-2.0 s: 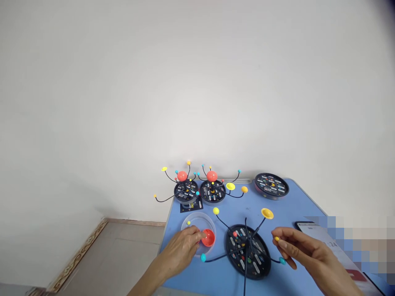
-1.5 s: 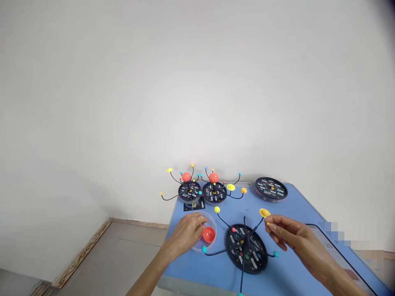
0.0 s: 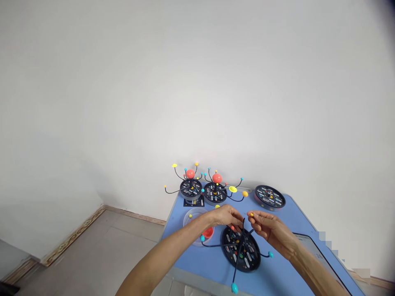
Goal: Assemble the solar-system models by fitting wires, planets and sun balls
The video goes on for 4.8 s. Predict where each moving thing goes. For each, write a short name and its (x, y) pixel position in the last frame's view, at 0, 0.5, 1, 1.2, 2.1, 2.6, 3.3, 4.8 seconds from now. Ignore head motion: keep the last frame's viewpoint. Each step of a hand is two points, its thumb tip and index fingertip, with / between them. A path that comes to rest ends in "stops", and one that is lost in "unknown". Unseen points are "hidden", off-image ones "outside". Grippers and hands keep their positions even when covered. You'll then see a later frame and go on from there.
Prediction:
small orange planet ball: (251, 215) (246, 214) (243, 218) (243, 217) hidden hidden hidden hidden
right hand: (251, 214)/(249, 217) (244, 213)/(249, 221) (242, 215)/(247, 225) (242, 214)/(244, 223) (251, 220)/(246, 227) (243, 213)/(245, 224) (240, 213)/(246, 228) (252, 219)/(250, 227)

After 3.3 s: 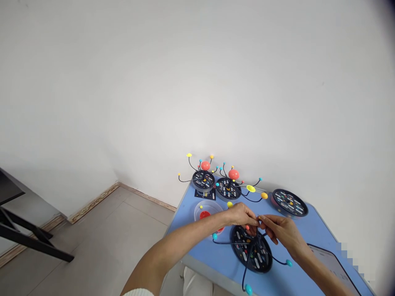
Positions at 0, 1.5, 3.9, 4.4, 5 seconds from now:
small yellow planet ball: (201, 207) (201, 207) outside outside outside
left hand: (267, 227)/(262, 230) (269, 227)/(263, 229) outside outside outside
right hand: (258, 215)/(262, 231) (268, 222)/(264, 230) outside outside outside/(314, 292)

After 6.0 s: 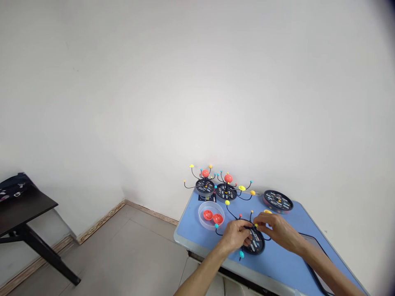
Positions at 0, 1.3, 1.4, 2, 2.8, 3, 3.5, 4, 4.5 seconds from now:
left hand: (251, 233)/(254, 226) (260, 233)/(264, 236) (261, 233)/(264, 235) (263, 231)/(265, 235) (263, 230)/(264, 235) (263, 231)/(264, 234) (264, 230)/(265, 236) stops
right hand: (257, 225)/(254, 230) (260, 229)/(257, 233) (260, 229)/(257, 233) (260, 228)/(258, 235) (262, 226)/(261, 231) (260, 225)/(259, 231) (259, 228)/(258, 234) (259, 226)/(259, 238) (263, 225)/(262, 236)

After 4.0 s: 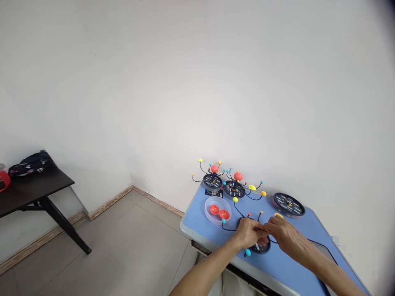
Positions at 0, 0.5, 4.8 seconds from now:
red sun half-shell: (224, 215) (224, 215) (244, 260)
red sun half-shell: (214, 210) (214, 210) (226, 260)
left hand: (274, 231)/(272, 237) (275, 229)/(271, 237) (249, 281)/(246, 255)

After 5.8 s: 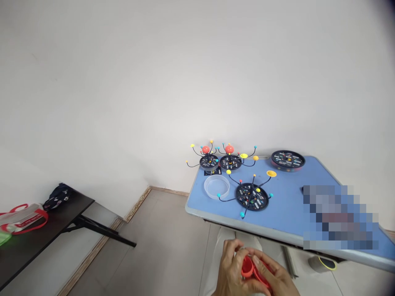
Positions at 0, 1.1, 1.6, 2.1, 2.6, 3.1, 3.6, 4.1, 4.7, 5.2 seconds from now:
red sun half-shell: hidden (253, 268) (250, 270) (245, 274) (241, 272) (241, 264) (245, 257) (240, 256) stops
red sun half-shell: (247, 266) (233, 267) (232, 266) (234, 268) (233, 266) (234, 259) (238, 253) (233, 252) stops
left hand: outside/(252, 252) (245, 291)/(234, 253) (245, 294)/(243, 256) (241, 282)/(250, 264) (233, 260)/(251, 265) (229, 257)/(237, 249) (238, 268)/(234, 240) (232, 255)/(244, 245) unknown

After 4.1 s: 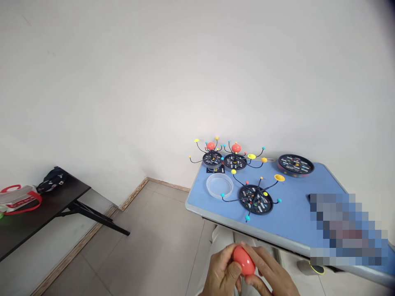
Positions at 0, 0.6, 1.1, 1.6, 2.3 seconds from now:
red sun half-shell: (246, 261) (243, 260) (241, 259) (238, 254) (236, 252)
red sun half-shell: (238, 257) (236, 256) (234, 255) (231, 251) (229, 251)

